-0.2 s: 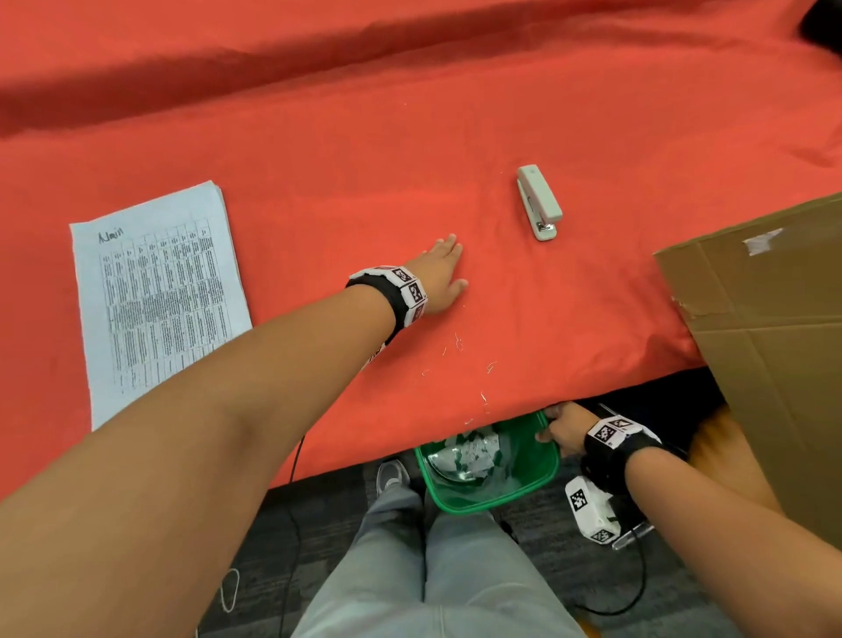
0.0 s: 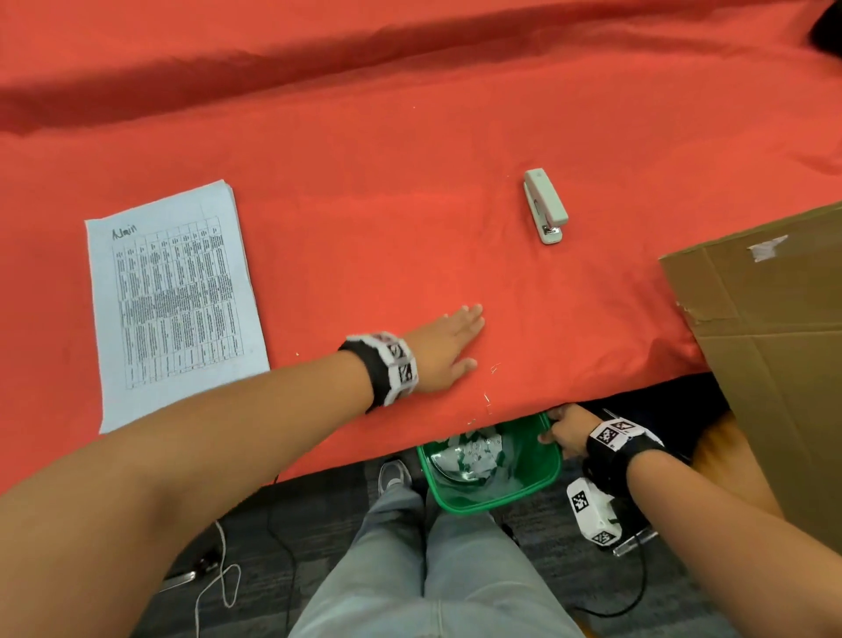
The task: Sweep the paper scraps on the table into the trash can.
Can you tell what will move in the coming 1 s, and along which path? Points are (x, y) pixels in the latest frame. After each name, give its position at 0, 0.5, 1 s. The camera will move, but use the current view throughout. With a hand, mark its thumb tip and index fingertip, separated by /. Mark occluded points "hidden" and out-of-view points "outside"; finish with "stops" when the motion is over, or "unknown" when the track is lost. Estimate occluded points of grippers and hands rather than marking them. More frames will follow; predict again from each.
small white paper scraps: (485, 387) (488, 394) (494, 370)
left hand: (474, 355)/(480, 309) (468, 403)/(453, 340) (478, 419)/(464, 357)

